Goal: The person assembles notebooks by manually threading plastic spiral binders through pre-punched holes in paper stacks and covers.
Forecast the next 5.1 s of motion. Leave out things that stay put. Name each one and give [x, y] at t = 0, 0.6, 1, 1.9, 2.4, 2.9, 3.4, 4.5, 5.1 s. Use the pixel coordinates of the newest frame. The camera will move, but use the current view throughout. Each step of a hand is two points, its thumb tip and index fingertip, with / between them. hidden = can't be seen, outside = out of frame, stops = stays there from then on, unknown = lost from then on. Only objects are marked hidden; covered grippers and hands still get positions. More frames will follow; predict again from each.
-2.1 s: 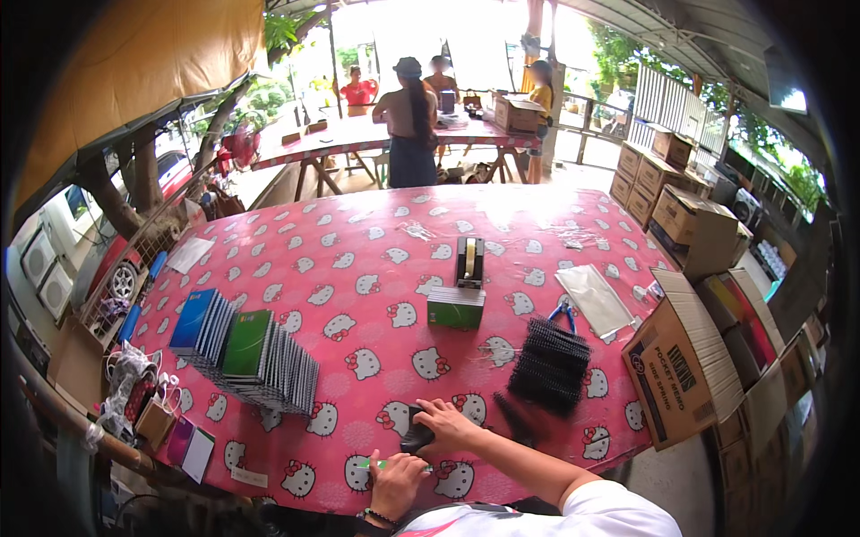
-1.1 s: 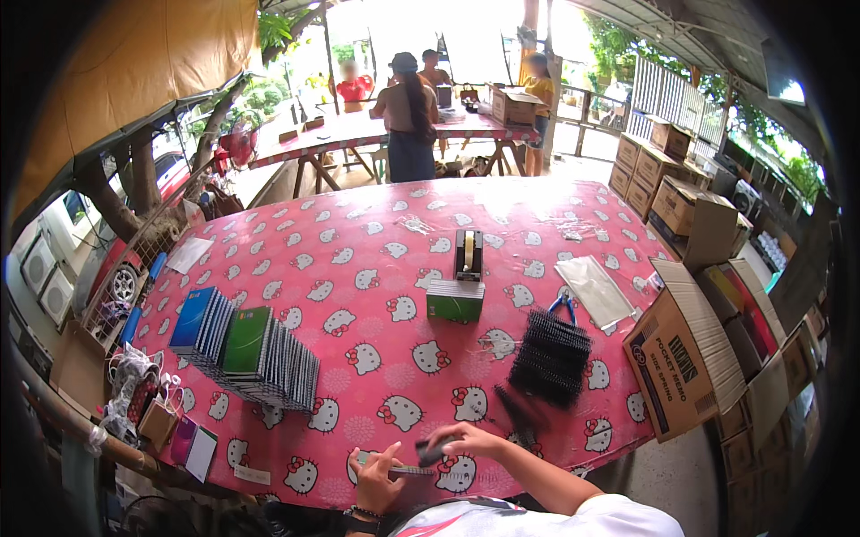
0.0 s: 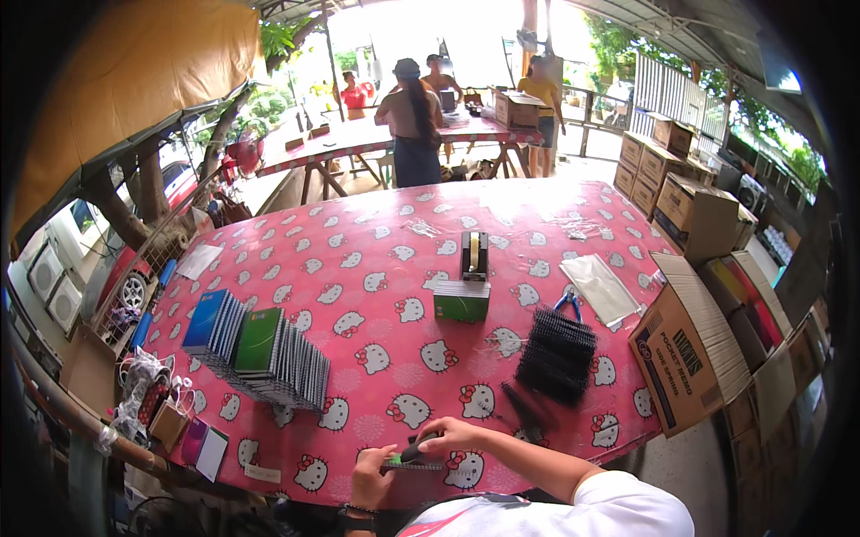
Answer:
black curved rubber pad: [414, 447] [409, 456] [403, 454] [483, 403] stops
green pocket notebook: [406, 469] [410, 475] [409, 476] [401, 472] [398, 475] [423, 477] [293, 361] [255, 339] [255, 339]
left hand: [392, 470]/[392, 447] [379, 471]/[384, 459] [379, 471]/[383, 460] [389, 464]/[387, 457] [385, 462]/[382, 457] [399, 461]/[393, 458] [251, 370]/[255, 372] [415, 451]/[420, 435] [421, 458]/[426, 446]
right hand: [421, 449]/[418, 443] [416, 455]/[410, 450] [410, 457]/[404, 448] [397, 464]/[388, 450] [393, 465]/[391, 453] [400, 460]/[402, 456] [434, 342]/[431, 310] [429, 449]/[426, 442] [511, 422]/[503, 410]

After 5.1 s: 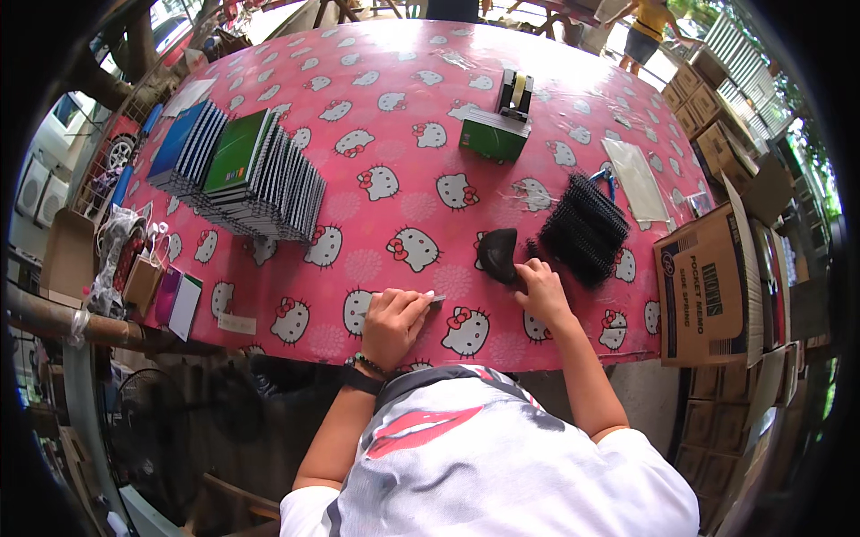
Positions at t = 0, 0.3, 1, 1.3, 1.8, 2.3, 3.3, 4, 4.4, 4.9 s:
black curved rubber pad: [499, 254] [510, 232] [477, 262] [477, 262] [471, 264] [472, 255] [452, 270] [458, 270] stops
green pocket notebook: [419, 301] [420, 307] [422, 314] [421, 314] [403, 319] [401, 316] [403, 316] stops
black plastic spiral coil: [533, 252] [530, 246] [469, 309] [468, 312] [465, 318] [465, 323] [464, 319] [467, 319] stops
left hand: [422, 309]/[431, 295] [426, 314]/[436, 301] [430, 316]/[436, 306] [434, 321]/[437, 306] [452, 330]/[448, 309] [446, 320]/[445, 308] [442, 321]/[440, 310] [449, 317]/[444, 307] stops
right hand: [522, 286]/[517, 269] [534, 260]/[529, 247] [483, 304]/[473, 297] [476, 313]/[465, 298] [483, 273]/[488, 240] [488, 266]/[485, 251] [448, 292]/[459, 252] stops

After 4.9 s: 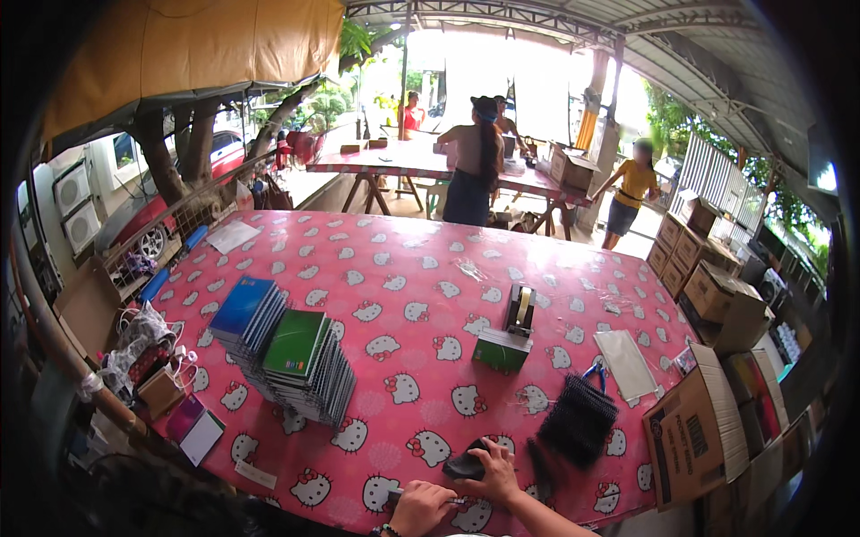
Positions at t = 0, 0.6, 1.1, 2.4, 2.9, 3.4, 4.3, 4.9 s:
black curved rubber pad: [466, 463] [464, 463] [470, 497] [447, 484] [435, 476] [434, 465] [438, 456] [438, 456]
black plastic spiral coil: [477, 505] hidden hidden [436, 499] [434, 493] [426, 484] hidden hidden
left hand: [456, 504]/[455, 495] [461, 507]/[458, 497] [433, 502]/[430, 497] [400, 492]/[405, 479] [399, 491]/[404, 480] [398, 491]/[398, 478] [402, 491]/[402, 486] [409, 494]/[407, 488]
right hand: [459, 482]/[471, 450] [459, 483]/[470, 451] [482, 508]/[464, 497] [450, 491]/[443, 480] [441, 485]/[433, 475] [434, 473]/[432, 452] [415, 498]/[411, 485] [411, 499]/[417, 484]

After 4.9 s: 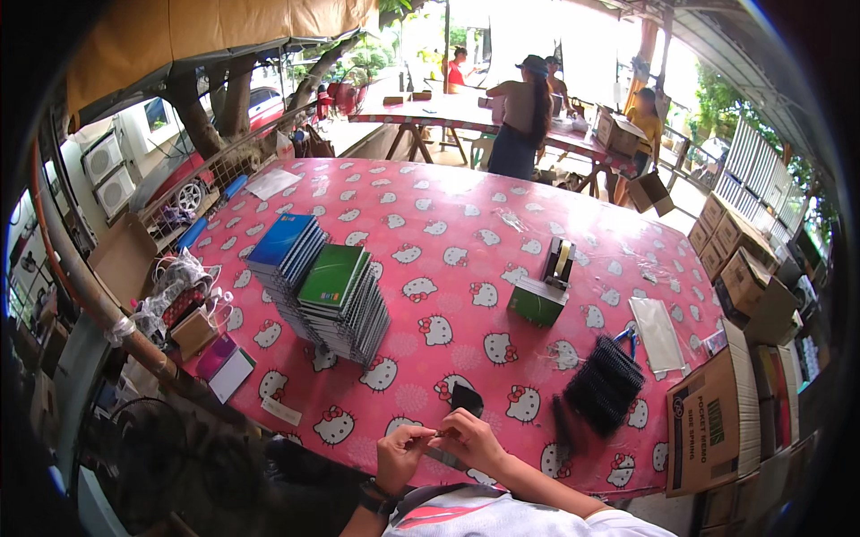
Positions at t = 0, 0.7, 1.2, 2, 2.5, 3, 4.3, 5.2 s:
black curved rubber pad: [466, 400] [466, 400] [455, 408] [457, 379] stops
green pocket notebook: [443, 456] [440, 440] [336, 273] [328, 274] stops
green pocket notebook: hidden hidden hidden [533, 290] [467, 403] [439, 433] [446, 432] [449, 433]
black plastic spiral coil: hidden hidden hidden hidden hidden hidden [551, 408] [492, 433]
left hand: [430, 439]/[429, 432] [437, 423]/[415, 404] [316, 252]/[313, 243] [365, 372]/[357, 359] [453, 419]/[453, 397] [426, 437]/[433, 429] [436, 437]/[452, 427] [457, 437]/[455, 430]
right hand: [432, 443]/[439, 429] [456, 414]/[453, 412] [452, 436]/[449, 401] [548, 304]/[551, 297] [487, 401]/[487, 391] [547, 310]/[571, 298] [548, 415]/[557, 411] [497, 436]/[493, 426]

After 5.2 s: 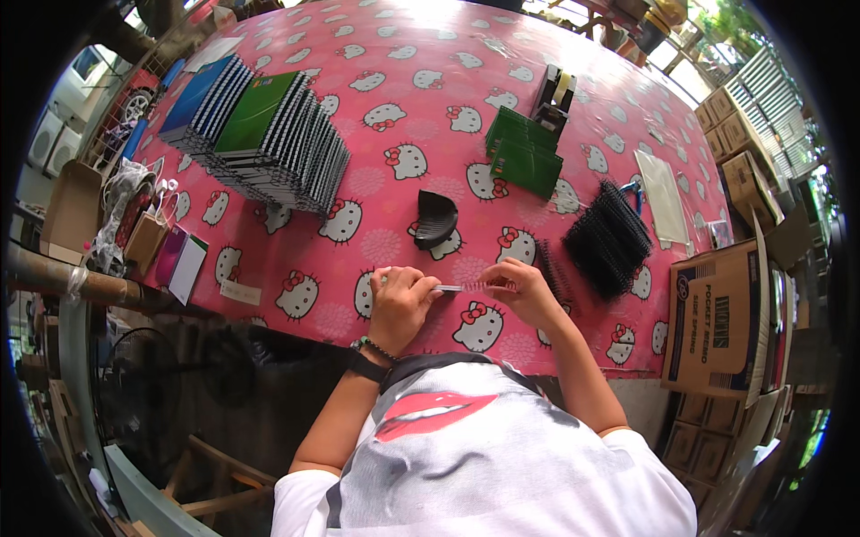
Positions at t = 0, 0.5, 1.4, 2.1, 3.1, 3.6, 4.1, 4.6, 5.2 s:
black curved rubber pad: [435, 219] [435, 219] [429, 225] [489, 293] [446, 296] [436, 287] [425, 278] [448, 247] [448, 247]
green pocket notebook: [430, 289] [429, 290] [410, 300] [421, 302] [410, 312] [406, 309] [414, 311] [424, 290] [412, 316]
black plastic spiral coil: [481, 287] [482, 289] [498, 309] [490, 323] [457, 315] [425, 299] [420, 299] hidden hidden
left hand: [439, 293]/[436, 283] [441, 293]/[436, 285] [454, 307]/[455, 295] [431, 304]/[429, 290] [412, 303]/[415, 269] [380, 288]/[380, 273] [381, 286]/[384, 269] [404, 271]/[406, 259] [387, 296]/[386, 284]
right hand: [487, 291]/[483, 279] [484, 297]/[482, 286] [438, 254]/[416, 212] [502, 309]/[473, 295] [448, 305]/[435, 298] [448, 294]/[431, 289] [422, 295]/[415, 281] [423, 282]/[420, 261] [406, 285]/[392, 277]

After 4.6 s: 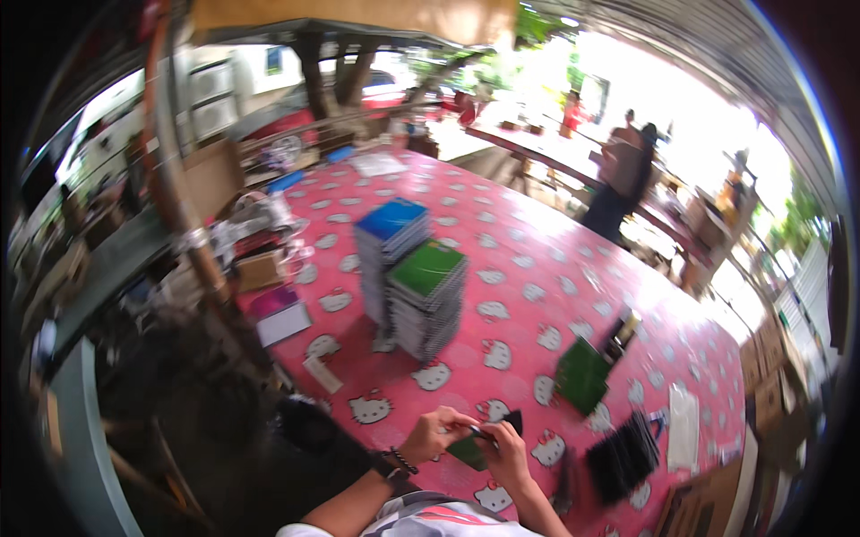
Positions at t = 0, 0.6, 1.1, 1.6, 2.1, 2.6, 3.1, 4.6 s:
green pocket notebook: [472, 450] [454, 464] [465, 464] [468, 468] [464, 474] [450, 298] [434, 268] [434, 268]
green pocket notebook: [580, 388] [580, 388] [580, 388] [580, 388] [580, 388] [580, 388] [575, 381] [474, 449]
left hand: [467, 430]/[472, 422] [448, 441]/[451, 432] [462, 441]/[463, 434] [465, 449]/[467, 441] [463, 448]/[463, 443] [393, 291]/[388, 276] [399, 272]/[399, 263] [470, 460]/[489, 452]
right hand: [474, 444]/[480, 428] [465, 440]/[460, 430] [472, 438]/[474, 428] [467, 449]/[477, 437] [467, 449]/[472, 444] [539, 409]/[555, 388] [580, 385]/[582, 382] [553, 461]/[570, 455]

